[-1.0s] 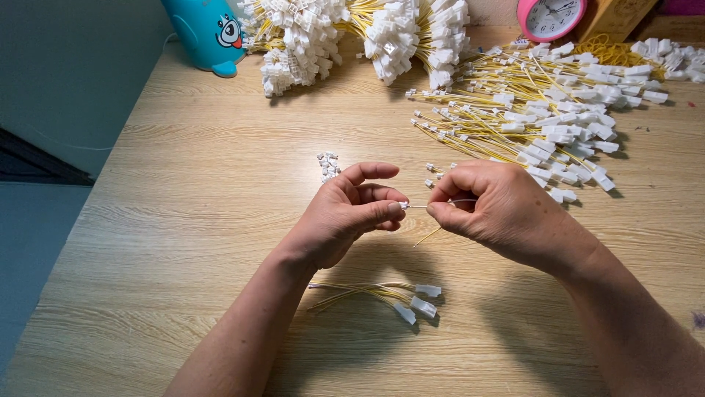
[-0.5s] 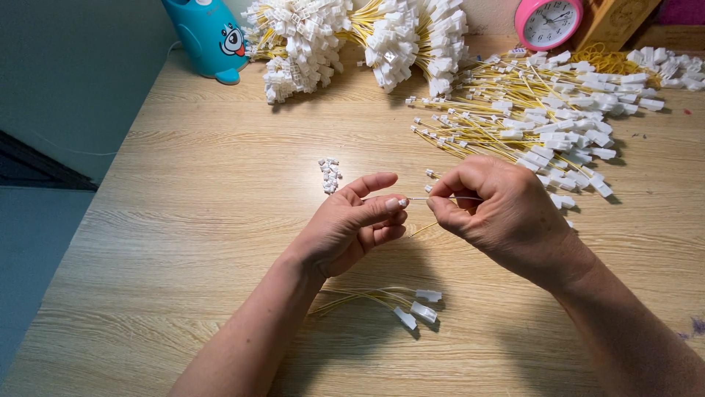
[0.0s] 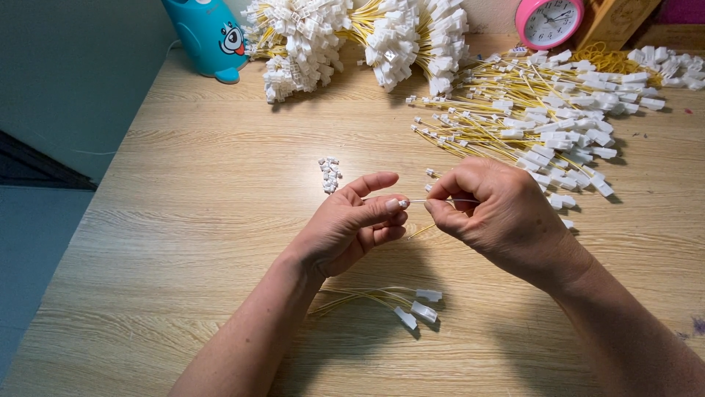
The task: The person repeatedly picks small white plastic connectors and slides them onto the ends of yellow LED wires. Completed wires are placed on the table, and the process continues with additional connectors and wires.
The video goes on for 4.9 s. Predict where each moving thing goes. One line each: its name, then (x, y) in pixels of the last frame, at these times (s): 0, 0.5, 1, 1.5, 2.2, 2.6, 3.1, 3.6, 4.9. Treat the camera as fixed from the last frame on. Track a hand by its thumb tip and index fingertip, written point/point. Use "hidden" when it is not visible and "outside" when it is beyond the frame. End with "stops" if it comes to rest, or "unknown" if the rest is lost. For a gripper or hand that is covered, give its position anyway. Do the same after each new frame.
yellow wire with white plug: (454, 201) (453, 200) (453, 202) (455, 203) (453, 205) (448, 204) (441, 202) (433, 203) (438, 210)
right hand: (430, 202)/(433, 207) (430, 203)/(432, 204) (430, 204)/(428, 208) (431, 206)/(429, 210) (428, 208)/(425, 214) (420, 205)/(415, 192) (413, 211)/(412, 202) (409, 210)/(413, 207) (413, 198)/(419, 205)

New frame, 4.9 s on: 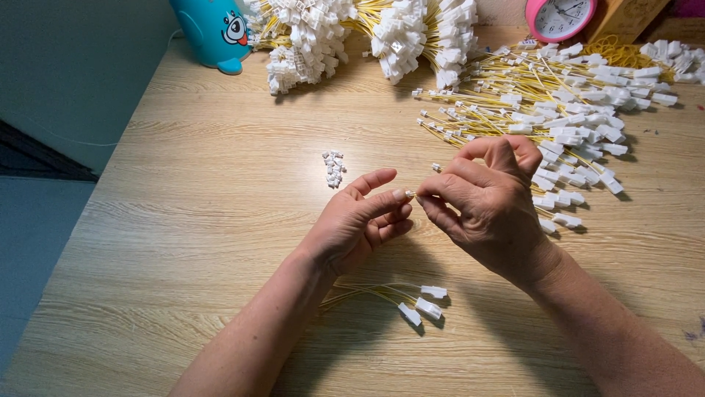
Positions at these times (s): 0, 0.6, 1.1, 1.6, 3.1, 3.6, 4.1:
yellow wire with white plug: (443, 201) (470, 192) (484, 191) hidden hidden hidden hidden
small white connector: (409, 193) (433, 176) (429, 170) hidden hidden hidden hidden
yellow wire with white plug: (386, 285) (386, 285) (389, 258) (445, 193) (417, 170) (409, 168) (411, 165)
left hand: (401, 196)/(391, 174) (379, 165)/(374, 144) (447, 238)/(445, 201) (429, 209)/(439, 173) (384, 137)/(392, 152) (409, 154)/(405, 165) (402, 156)/(400, 158)
right hand: (417, 188)/(423, 195) (467, 172)/(464, 147) (441, 263)/(453, 256) (518, 180)/(512, 178) (473, 180)/(467, 177) (419, 161)/(422, 170) (422, 153)/(424, 171)

